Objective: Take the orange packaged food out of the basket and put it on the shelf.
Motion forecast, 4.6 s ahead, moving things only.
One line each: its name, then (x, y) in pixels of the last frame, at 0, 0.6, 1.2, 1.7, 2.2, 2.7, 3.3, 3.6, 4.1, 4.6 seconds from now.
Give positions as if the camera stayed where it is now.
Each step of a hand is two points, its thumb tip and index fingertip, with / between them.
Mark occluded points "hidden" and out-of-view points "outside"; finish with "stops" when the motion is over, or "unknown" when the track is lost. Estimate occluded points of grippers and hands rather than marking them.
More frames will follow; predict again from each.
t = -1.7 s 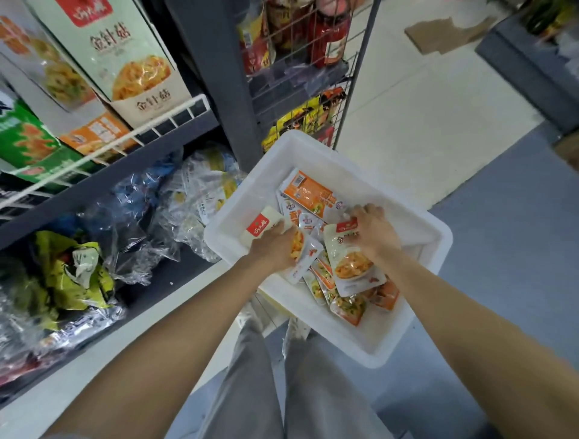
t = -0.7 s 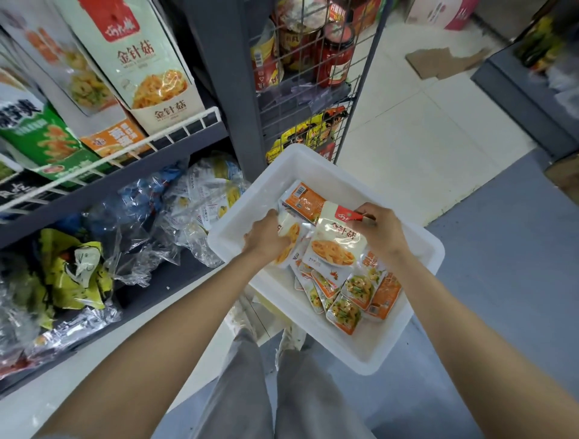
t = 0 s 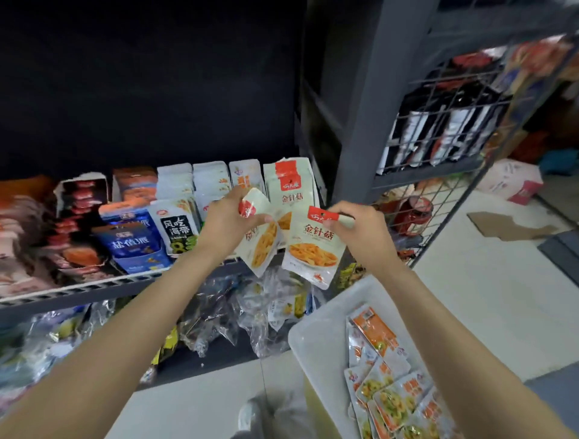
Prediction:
pale green enoki mushroom pouch: (315, 246) (292, 195) (290, 205) (301, 208) (289, 213) hidden hidden hidden hidden hidden
pale green enoki mushroom pouch: (259, 233) (229, 178) (238, 184) (264, 189) (288, 176) (291, 200) stops
left hand: (272, 213)/(249, 204) (215, 146)/(219, 145) (230, 150)/(234, 147) (262, 154)/(269, 153) (287, 154)/(288, 141) (269, 176)/(278, 165) (276, 181)/(283, 167) (311, 238)/(316, 229) (360, 362)/(358, 332) (371, 350)/(378, 331)
right hand: (324, 220)/(323, 222) (301, 166)/(293, 166) (303, 176)/(291, 178) (307, 176)/(293, 174) (312, 173)/(308, 177) (309, 167)/(306, 168) (306, 186)/(303, 170) (332, 242)/(324, 235) (392, 380)/(408, 356) (384, 407)/(416, 377)

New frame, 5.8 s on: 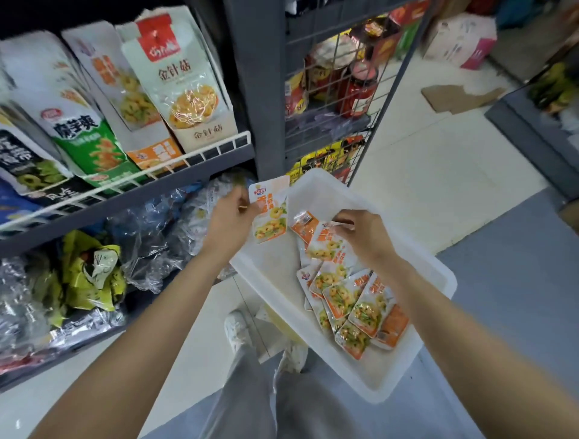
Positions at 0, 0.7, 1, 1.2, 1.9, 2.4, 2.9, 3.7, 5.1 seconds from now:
orange and white snack packet: (270, 209) (37, 59) (51, 15) (80, 35) (85, 61) hidden hidden hidden hidden
orange and white snack packet: (327, 243) (146, 77) (111, 48) (113, 47) (95, 50) (131, 93) (127, 90) stops
orange and white snack packet: (329, 276) (329, 276) (329, 276) (329, 276) (329, 276) (329, 276) (329, 276) (329, 276) (315, 237)
orange and white snack packet: (344, 295) (344, 295) (344, 295) (344, 295) (344, 295) (344, 295) (344, 295) (344, 295) (351, 274)
left hand: (260, 202)/(252, 207) outside outside (45, 2)/outside (66, 41)/(70, 9) (45, 35)/(60, 20) (92, 80)/(103, 77) (304, 245)/(306, 237) (301, 226)/(299, 223)
right hand: (333, 225)/(332, 229) (114, 17)/(122, 22) outside outside outside/(49, 0) (95, 34)/(88, 35) (172, 117)/(163, 112) (341, 257)/(342, 242) (360, 246)/(353, 243)

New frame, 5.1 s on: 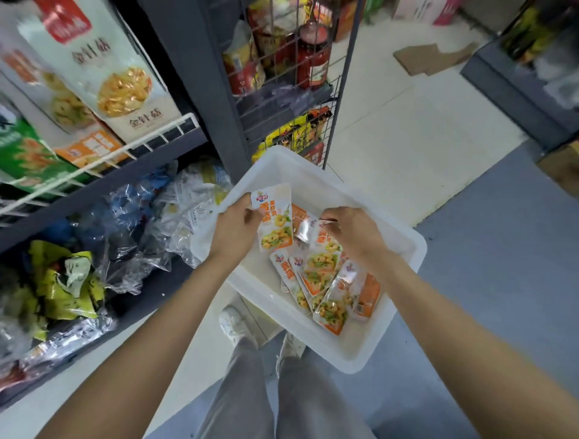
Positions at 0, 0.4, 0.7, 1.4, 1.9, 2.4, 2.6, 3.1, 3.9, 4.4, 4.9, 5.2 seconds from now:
orange and white snack packet: (274, 217) (109, 130) outside outside outside hidden hidden hidden hidden hidden hidden hidden
orange and white snack packet: (324, 251) (204, 146) (56, 81) (32, 52) outside (49, 92) (59, 101) stops
orange and white snack packet: (314, 279) (314, 279) (314, 279) (314, 279) (314, 279) (314, 279) (314, 279) (314, 279) (313, 266) (305, 270) (289, 247) (218, 189)
orange and white snack packet: (337, 300) (337, 300) (337, 300) (337, 300) (337, 300) (337, 300) (337, 300) (337, 300) (337, 300) (344, 290) (325, 252) (272, 198)
left hand: (260, 208)/(260, 205) (91, 115)/(74, 91) outside outside outside outside outside (199, 172)/(207, 164) (302, 256)/(305, 240) (299, 250)/(298, 229) (287, 239)/(288, 237) (214, 172)/(210, 168)
right hand: (326, 221)/(319, 219) (201, 110)/(203, 114) (20, 18)/(26, 24) outside outside outside outside (258, 192)/(256, 187) (318, 278)/(330, 238) (360, 267)/(351, 244) (337, 229)/(332, 227) (281, 171)/(284, 176)

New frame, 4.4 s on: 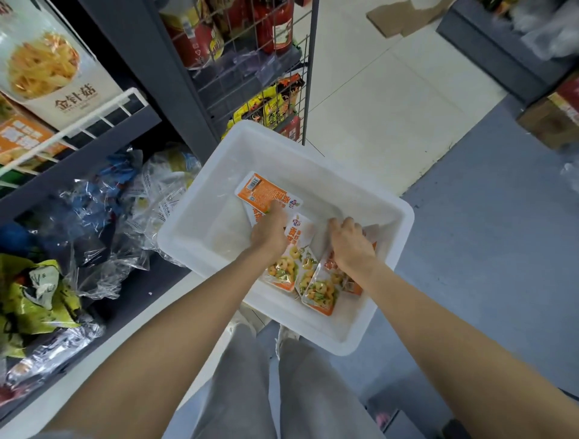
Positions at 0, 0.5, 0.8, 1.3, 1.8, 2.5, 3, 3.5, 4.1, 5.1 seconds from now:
orange and white snack packet: (288, 253) (267, 231) (174, 172) outside outside hidden hidden hidden hidden hidden
orange and white snack packet: (331, 270) (307, 232) (235, 178) outside outside outside outside stops
orange and white snack packet: (267, 196) (267, 196) (267, 196) (267, 196) (267, 196) (267, 196) (267, 196) (267, 196) (260, 202) (199, 184)
orange and white snack packet: (356, 279) (356, 279) (356, 279) (356, 279) (356, 279) (356, 279) (356, 279) (356, 279) (340, 241) (259, 203)
left hand: (281, 233)/(277, 211) (264, 223)/(265, 220) (163, 153)/(160, 150) outside outside outside outside (247, 217)/(253, 199) (279, 233)/(270, 204) (155, 154)/(168, 149)
right hand: (347, 243)/(335, 220) (317, 206)/(312, 204) (243, 145)/(248, 151) outside outside outside (73, 137)/(67, 127) (285, 232)/(287, 210) (322, 259)/(329, 217) (282, 189)/(280, 193)

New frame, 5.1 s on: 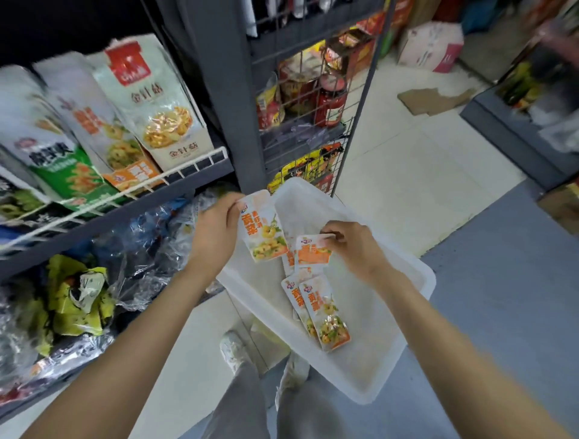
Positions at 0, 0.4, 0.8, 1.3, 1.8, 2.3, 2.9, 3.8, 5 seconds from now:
orange and white snack packet: (262, 226) (111, 144) (23, 71) (80, 126) (32, 134) (32, 134) hidden hidden hidden
orange and white snack packet: (314, 250) (175, 146) (65, 79) (78, 70) (43, 68) (71, 99) (114, 145) stops
orange and white snack packet: hidden (304, 259) (304, 259) (304, 259) (304, 259) (304, 259) (304, 259) (305, 266) (230, 188)
orange and white snack packet: (325, 313) (325, 313) hidden hidden hidden hidden hidden (320, 311) (276, 207)
left hand: (237, 200)/(244, 196) (56, 110)/(70, 101) outside (50, 95)/(65, 82) (48, 86)/(52, 72) (32, 73)/(30, 54) (47, 93)/(57, 76) (292, 286)/(302, 264) (201, 176)/(202, 157)
right hand: (326, 239)/(323, 243) (197, 121)/(198, 128) (96, 45)/(80, 49) (86, 25)/(80, 31) (17, 32)/(27, 31) (81, 63)/(73, 63) (106, 94)/(97, 78) (317, 312)/(319, 277) (283, 193)/(283, 193)

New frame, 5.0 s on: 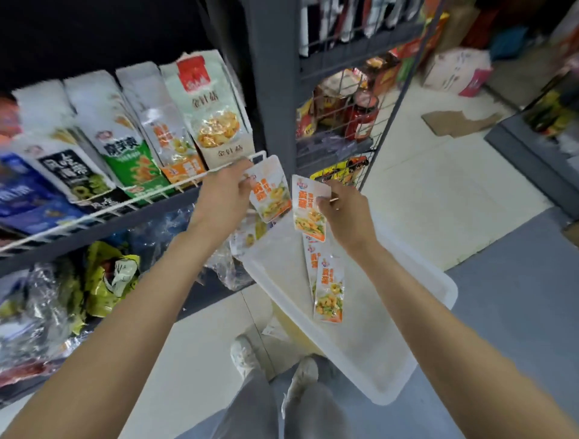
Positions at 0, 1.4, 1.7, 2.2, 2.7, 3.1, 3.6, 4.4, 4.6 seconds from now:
orange and white snack packet: (310, 208) (166, 133) (174, 140) stops
orange and white snack packet: (329, 290) (329, 290) (329, 290) (329, 290) (324, 285) (349, 276) (350, 275) (345, 265) (347, 255)
left hand: (252, 173)/(252, 158) (119, 102)/(123, 90) (114, 132)/(122, 96) (222, 181)/(228, 169) (309, 274)/(312, 255) (320, 267)/(307, 244) (306, 243)/(309, 233) (297, 246)/(298, 238) (297, 244)/(298, 238)
right hand: (320, 195)/(319, 195) (162, 96)/(159, 103) (165, 121)/(155, 93) (249, 191)/(248, 173) (324, 302)/(329, 262) (354, 294)/(359, 250) (349, 292)/(348, 248) (343, 284)/(358, 260) (343, 269)/(343, 262)

